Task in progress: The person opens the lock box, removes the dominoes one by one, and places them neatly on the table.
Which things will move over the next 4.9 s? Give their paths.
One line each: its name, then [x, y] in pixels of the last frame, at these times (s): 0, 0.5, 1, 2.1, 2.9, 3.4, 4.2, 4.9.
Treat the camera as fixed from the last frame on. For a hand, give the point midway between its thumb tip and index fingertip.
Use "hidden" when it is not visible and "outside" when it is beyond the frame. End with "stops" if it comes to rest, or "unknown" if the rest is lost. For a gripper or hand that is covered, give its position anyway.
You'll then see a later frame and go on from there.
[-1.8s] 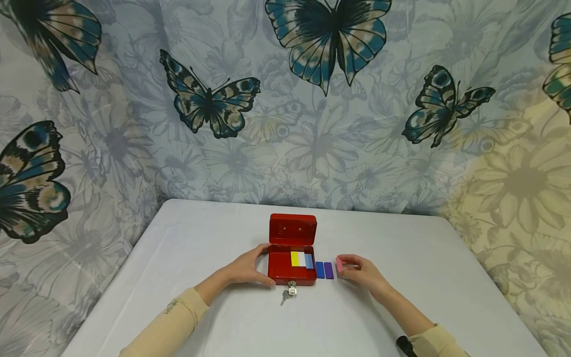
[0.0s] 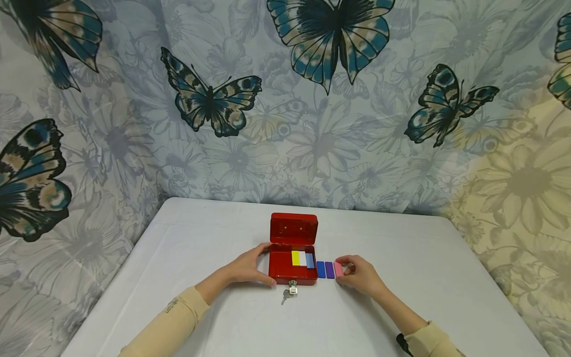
right hand: [345, 272] [345, 272] [346, 271] [342, 263] [328, 254] [316, 253] [305, 258] [299, 262]

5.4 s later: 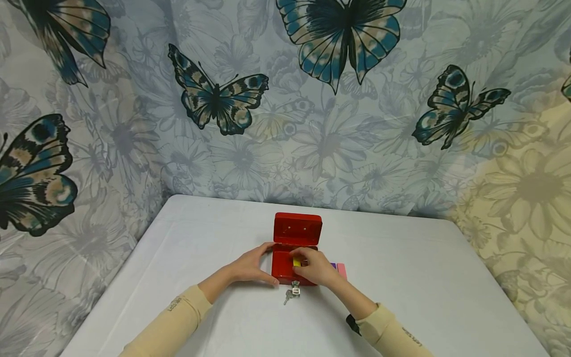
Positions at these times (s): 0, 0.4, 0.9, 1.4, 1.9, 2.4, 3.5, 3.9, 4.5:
yellow domino: [297, 261] [296, 259] [295, 260] [291, 262] [286, 264] stops
right hand: [299, 264] [300, 262] [302, 261] [299, 263] [295, 265] [290, 265] stops

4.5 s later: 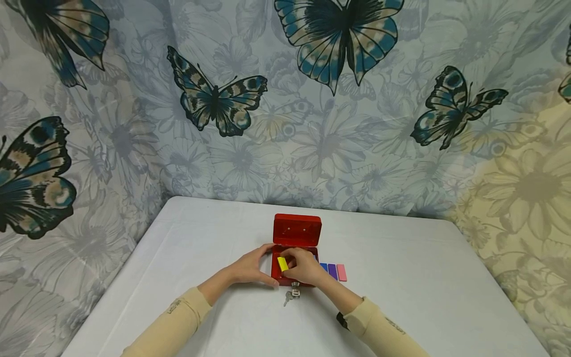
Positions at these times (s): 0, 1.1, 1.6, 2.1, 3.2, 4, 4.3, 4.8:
yellow domino: [283, 264] [291, 261] [303, 261] [318, 262] [351, 268] stops
right hand: [289, 267] [298, 264] [309, 263] [326, 264] [359, 270] stops

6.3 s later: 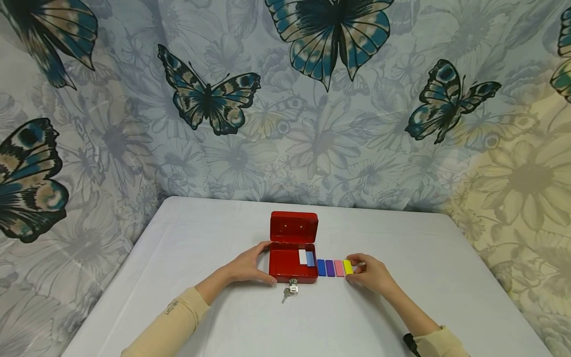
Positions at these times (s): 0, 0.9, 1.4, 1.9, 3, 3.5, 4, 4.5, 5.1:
right hand: [356, 270] [357, 265] [353, 261] [342, 257] [316, 253] [309, 256] [305, 258] [303, 260] [299, 260]

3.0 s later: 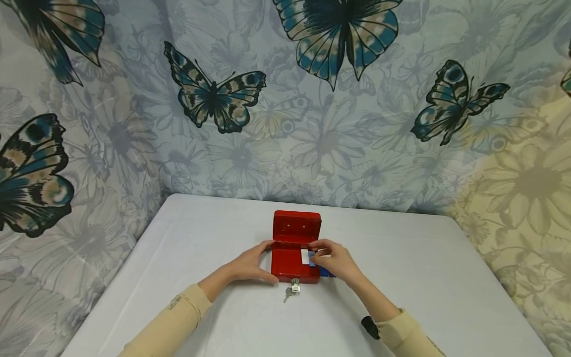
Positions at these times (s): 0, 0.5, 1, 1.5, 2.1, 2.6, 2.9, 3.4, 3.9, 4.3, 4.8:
white domino: [305, 257] [305, 257] [305, 257] [302, 257] [299, 257] [299, 256] [297, 257] [290, 260] [283, 261] stops
right hand: [319, 254] [312, 256] [308, 258] [305, 260] [302, 260] [305, 258] [303, 259] [296, 260] [292, 261] stops

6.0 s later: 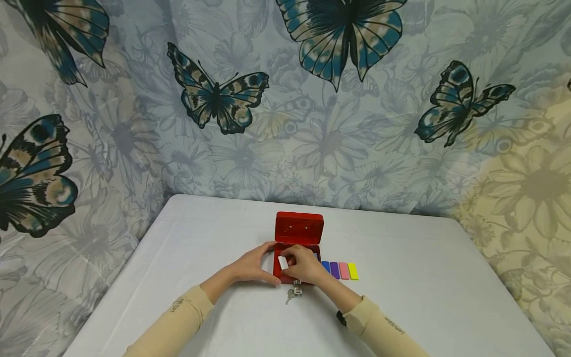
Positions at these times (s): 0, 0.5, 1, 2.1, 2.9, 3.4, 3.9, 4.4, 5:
white domino: [284, 263] [287, 262] [293, 260] [314, 258] [343, 263] [359, 266] [364, 267] stops
right hand: [290, 265] [293, 265] [298, 264] [322, 259] [351, 265] [367, 268] [372, 270] stops

